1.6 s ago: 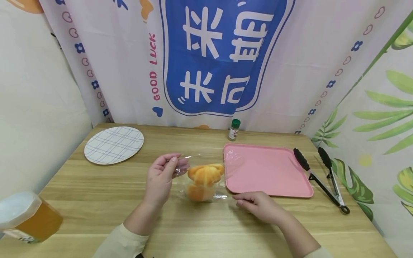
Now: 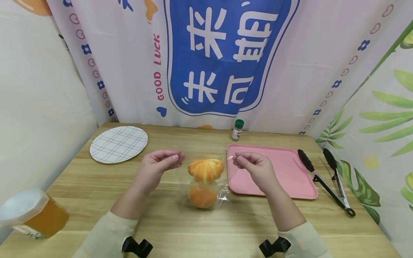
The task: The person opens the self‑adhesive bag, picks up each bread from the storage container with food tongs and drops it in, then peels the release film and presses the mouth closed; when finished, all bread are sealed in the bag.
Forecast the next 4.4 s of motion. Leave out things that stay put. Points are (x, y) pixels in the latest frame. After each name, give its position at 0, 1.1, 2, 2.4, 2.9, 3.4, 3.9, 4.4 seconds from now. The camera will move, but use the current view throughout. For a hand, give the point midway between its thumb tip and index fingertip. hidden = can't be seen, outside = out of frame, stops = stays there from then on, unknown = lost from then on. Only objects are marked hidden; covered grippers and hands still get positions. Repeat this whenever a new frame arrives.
left hand: (174, 155) (172, 160) (177, 162) (176, 162) (180, 157) (188, 164) (188, 165) (182, 163)
right hand: (231, 156) (235, 162) (236, 165) (233, 168) (233, 165) (213, 158) (203, 173) (227, 169)

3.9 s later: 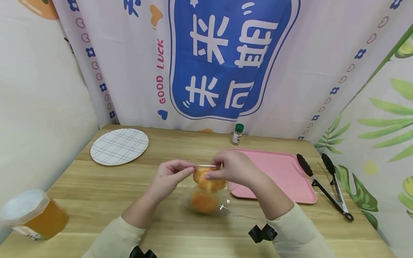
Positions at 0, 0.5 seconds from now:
right hand: (204, 176) (228, 173)

